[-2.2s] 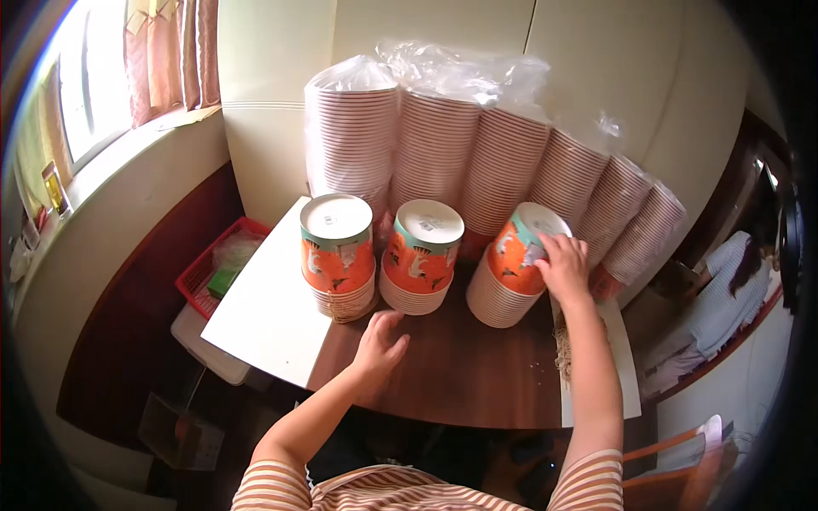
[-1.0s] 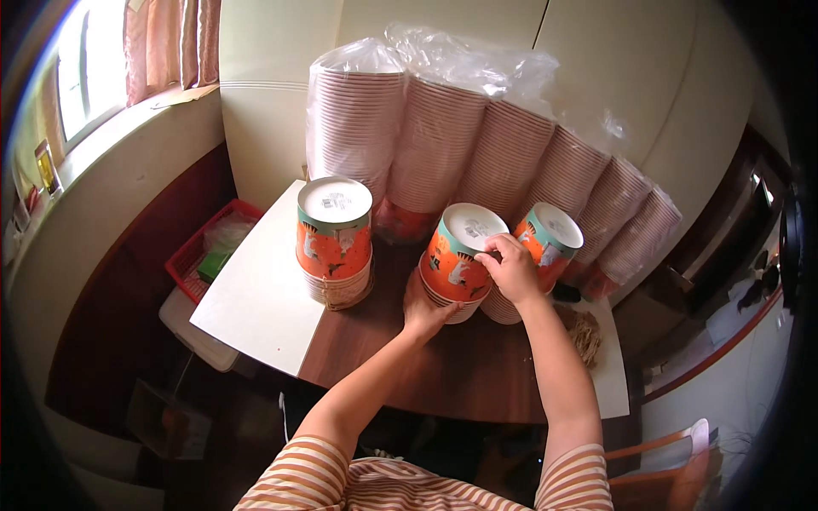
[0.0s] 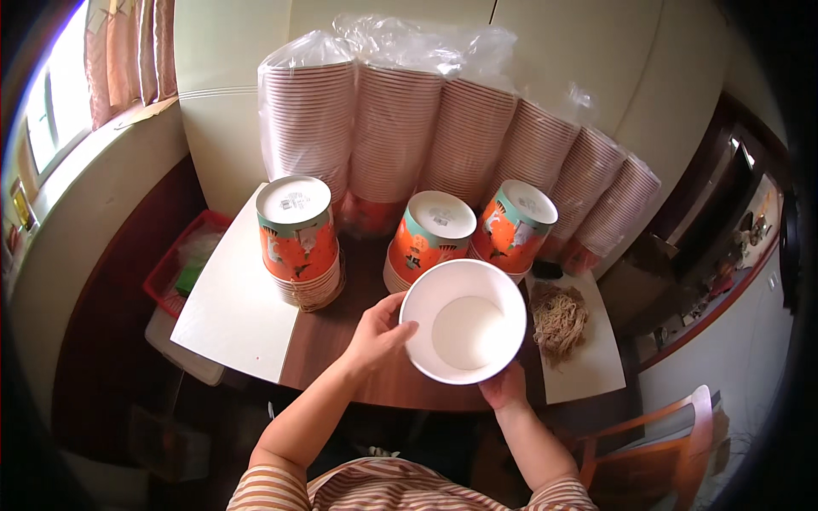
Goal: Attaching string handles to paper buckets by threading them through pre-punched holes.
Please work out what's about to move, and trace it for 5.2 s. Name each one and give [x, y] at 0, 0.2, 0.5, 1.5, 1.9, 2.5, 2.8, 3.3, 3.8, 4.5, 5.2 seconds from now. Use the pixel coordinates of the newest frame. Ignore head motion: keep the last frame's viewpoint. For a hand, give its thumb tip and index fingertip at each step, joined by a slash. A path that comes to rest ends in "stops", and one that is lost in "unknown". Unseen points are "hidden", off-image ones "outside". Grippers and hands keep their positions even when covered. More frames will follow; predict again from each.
orange and teal paper bucket: [463, 322] [441, 337] [439, 369] [422, 391] [420, 385] [407, 374] [410, 373] [410, 378] [408, 376] [412, 380] [415, 376]
left hand: [416, 321]/[417, 293] [392, 323]/[400, 307] [398, 337]/[409, 322] [406, 346]/[397, 339] [401, 342]/[392, 337] [378, 333]/[374, 327] [381, 329]/[381, 324] [383, 334]/[383, 330] [381, 332]/[380, 328] [392, 336]/[386, 332] [392, 338]/[389, 325]
right hand: [506, 345]/[494, 333] [510, 350]/[495, 335] [485, 345]/[475, 334] [476, 365]/[463, 355] [470, 360]/[457, 350] [502, 382]/[497, 391] [502, 460]/[506, 466] [499, 414]/[512, 422] [501, 425]/[524, 439] [468, 470]/[477, 467] [457, 356]/[454, 347]

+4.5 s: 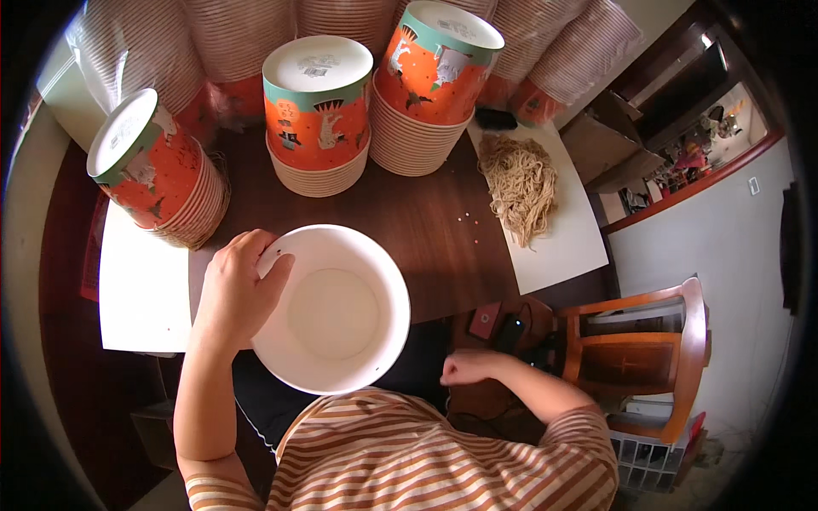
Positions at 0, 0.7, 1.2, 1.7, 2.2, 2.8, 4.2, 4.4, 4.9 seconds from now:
orange and teal paper bucket: [330, 309] [336, 300] [339, 298] [333, 295] [333, 299] [314, 289] [316, 281] stops
piece of twine: hidden hidden hidden hidden hidden hidden [470, 245] [445, 278] [382, 298]
left hand: [282, 259]/[275, 253] [286, 260]/[278, 242] [259, 233]/[257, 220] [280, 251]/[271, 248] [277, 253]/[277, 241] [256, 247]/[250, 240] [417, 296]/[415, 304] [384, 300]/[383, 310] [362, 290]/[367, 313]
right hand: [444, 377]/[454, 369] [382, 264]/[375, 249] [392, 262]/[383, 253] [386, 260]/[381, 256] [381, 259]/[376, 254] [471, 202]/[477, 206] [558, 180]/[545, 176] [498, 211]/[501, 214] [366, 316]/[351, 274]

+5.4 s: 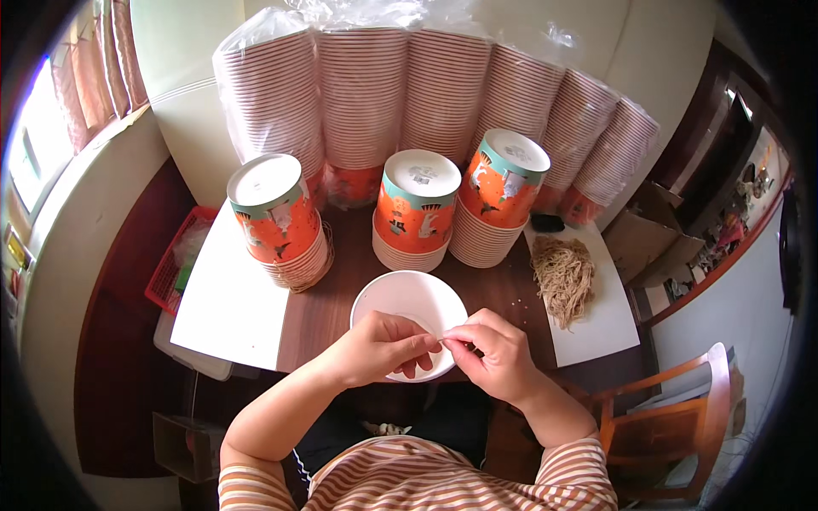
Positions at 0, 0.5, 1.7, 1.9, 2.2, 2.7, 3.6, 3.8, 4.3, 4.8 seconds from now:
orange and teal paper bucket: [409, 323] [409, 323] [409, 323] [409, 323] [411, 327] [410, 327] [416, 305] [418, 300] [403, 291] [404, 292]
piece of twine: [442, 340] [440, 357] [396, 315] [385, 298] [375, 296] [374, 294] [384, 327] [387, 331] [400, 347] [397, 354]
left hand: [431, 337]/[434, 352] [434, 360]/[436, 361] [367, 333]/[373, 313] [342, 300]/[345, 288] [355, 297]/[360, 288] [358, 300]/[365, 289] [358, 326]/[364, 328] [363, 338]/[369, 340] [378, 362]/[381, 361] [397, 373]/[395, 365]
right hand: [449, 342]/[449, 333] [453, 358]/[450, 350] [397, 322]/[399, 320] [387, 300]/[391, 306] [380, 294]/[384, 299] [380, 294]/[380, 296] [383, 355]/[388, 317] [403, 355]/[405, 324] [403, 365]/[399, 354] [397, 366]/[397, 360]

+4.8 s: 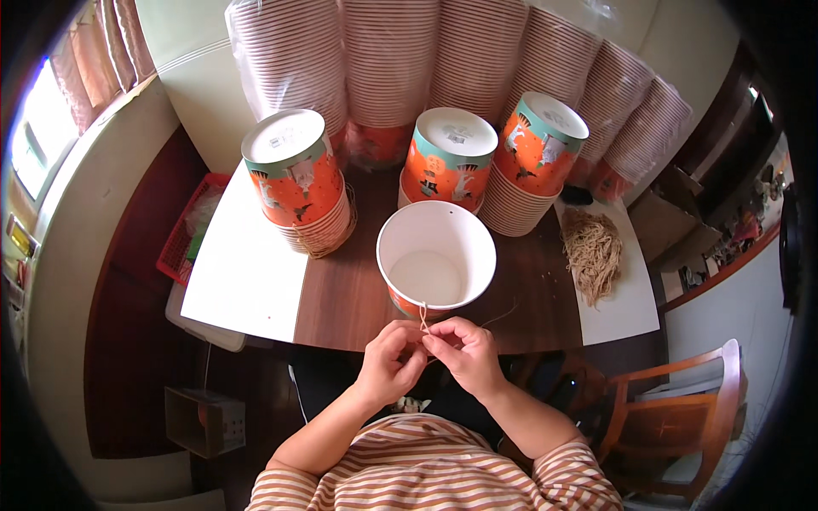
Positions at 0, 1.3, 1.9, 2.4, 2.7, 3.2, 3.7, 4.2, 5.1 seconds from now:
orange and teal paper bucket: [436, 259] [397, 253] [403, 255] [405, 259] [402, 260] stops
left hand: [425, 347]/[423, 337] [413, 310]/[418, 317] [420, 320]/[425, 320] [419, 326]/[418, 323] [418, 326]/[419, 325] [412, 327]/[407, 318] [411, 330]/[411, 320] [409, 328]/[405, 322] [403, 324]/[402, 323]
right hand: [426, 339]/[426, 332] [427, 310]/[420, 304] [434, 309]/[426, 305] [425, 320]/[420, 315] stops

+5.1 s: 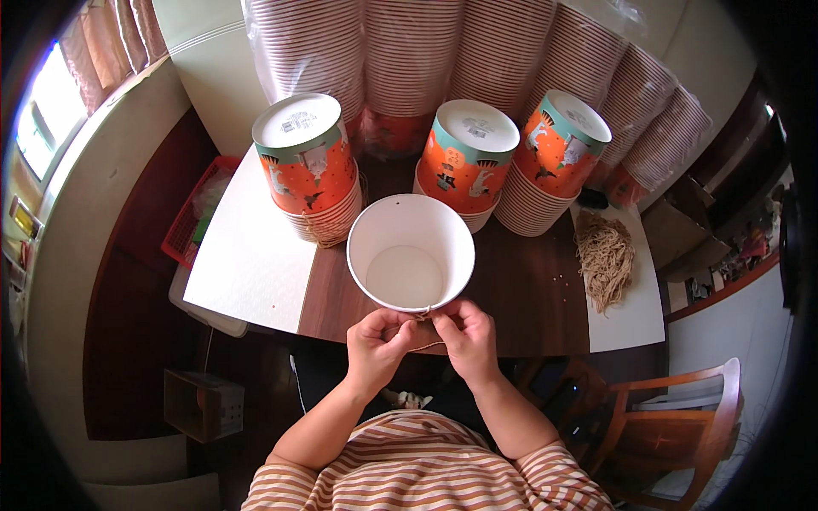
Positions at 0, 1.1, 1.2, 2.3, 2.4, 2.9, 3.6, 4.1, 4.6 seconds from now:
left hand: [412, 321]/[410, 320] [409, 316]/[413, 313] [410, 316]/[413, 313] [410, 310]/[415, 315] [410, 309]/[415, 315] [410, 309]/[415, 313] [408, 308]/[415, 314] [413, 318]/[419, 313] [416, 316]/[422, 308]

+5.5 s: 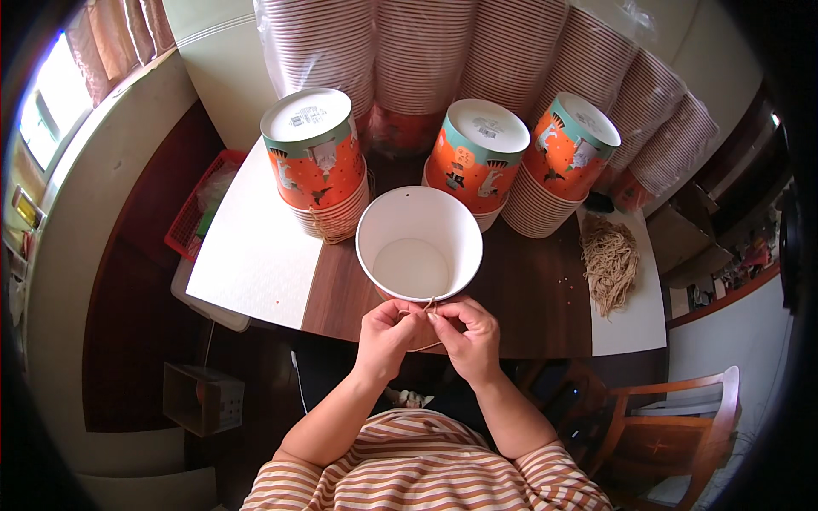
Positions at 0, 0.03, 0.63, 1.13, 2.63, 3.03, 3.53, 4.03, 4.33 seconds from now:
orange and teal paper bucket: [419, 247] [419, 246] [421, 245] [420, 245] [422, 247] [420, 240] [420, 232] stops
piece of twine: [428, 310] [428, 310] [427, 310] [426, 313] [433, 321] [437, 323] [432, 316] [422, 304] [425, 292]
left hand: [418, 309]/[420, 311] [417, 310]/[420, 312] [416, 310]/[422, 311] [413, 315]/[420, 314] [427, 331]/[427, 330] [429, 341]/[426, 339] [422, 336]/[424, 335] [411, 324]/[412, 320] [418, 309]/[416, 297]
right hand: [432, 315]/[435, 311] [432, 314]/[434, 312] [432, 313]/[431, 312] [437, 309]/[434, 309] [428, 325]/[430, 307] [440, 297]/[442, 289] [445, 283]/[440, 278] [445, 273]/[443, 261] [444, 271]/[439, 260]

